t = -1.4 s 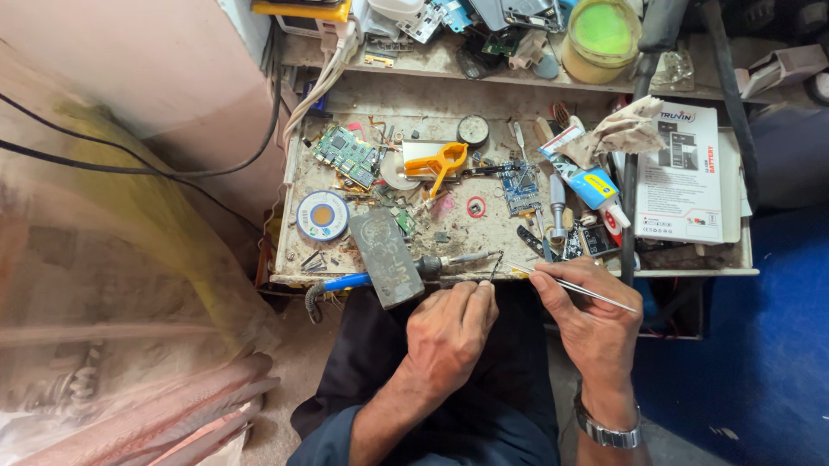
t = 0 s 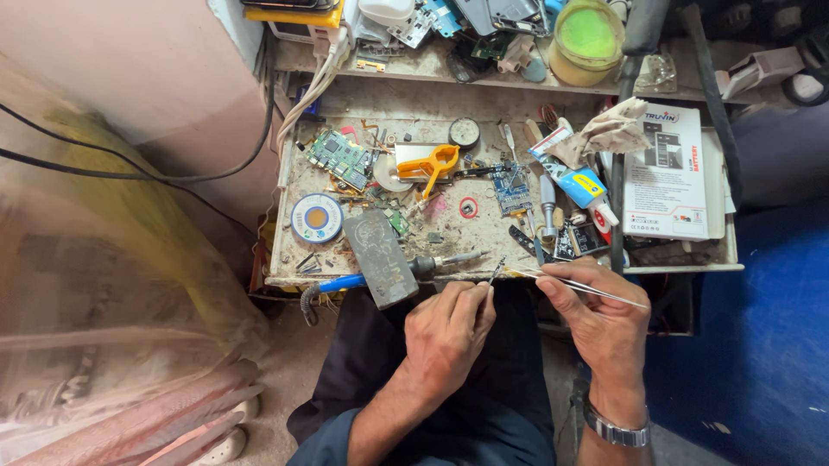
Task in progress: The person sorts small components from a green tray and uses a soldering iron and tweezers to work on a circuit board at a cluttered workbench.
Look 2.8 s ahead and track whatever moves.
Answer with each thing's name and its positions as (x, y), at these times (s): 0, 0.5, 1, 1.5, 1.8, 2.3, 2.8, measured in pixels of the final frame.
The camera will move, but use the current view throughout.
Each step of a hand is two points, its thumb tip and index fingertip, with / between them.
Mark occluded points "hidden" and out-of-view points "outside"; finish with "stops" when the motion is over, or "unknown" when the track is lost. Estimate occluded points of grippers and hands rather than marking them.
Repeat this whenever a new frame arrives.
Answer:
metal tweezers: (579, 286) (540, 288) (533, 288) (484, 304) (640, 398) (642, 364) (601, 367)
small thin dark flex strip: (497, 268) (474, 269) (470, 270) (399, 263) (458, 265) (454, 245) (454, 245)
left hand: (491, 291)/(484, 288) (458, 293)/(452, 289) (451, 294)/(445, 289) (367, 323)/(356, 317) (422, 299)/(420, 292) (342, 308)/(347, 282) (191, 361)/(198, 329)
right hand: (543, 283)/(550, 265) (502, 284)/(510, 267) (497, 281)/(505, 266) (473, 307)/(481, 291) (585, 378)/(598, 355) (594, 349)/(606, 326) (551, 351)/(566, 339)

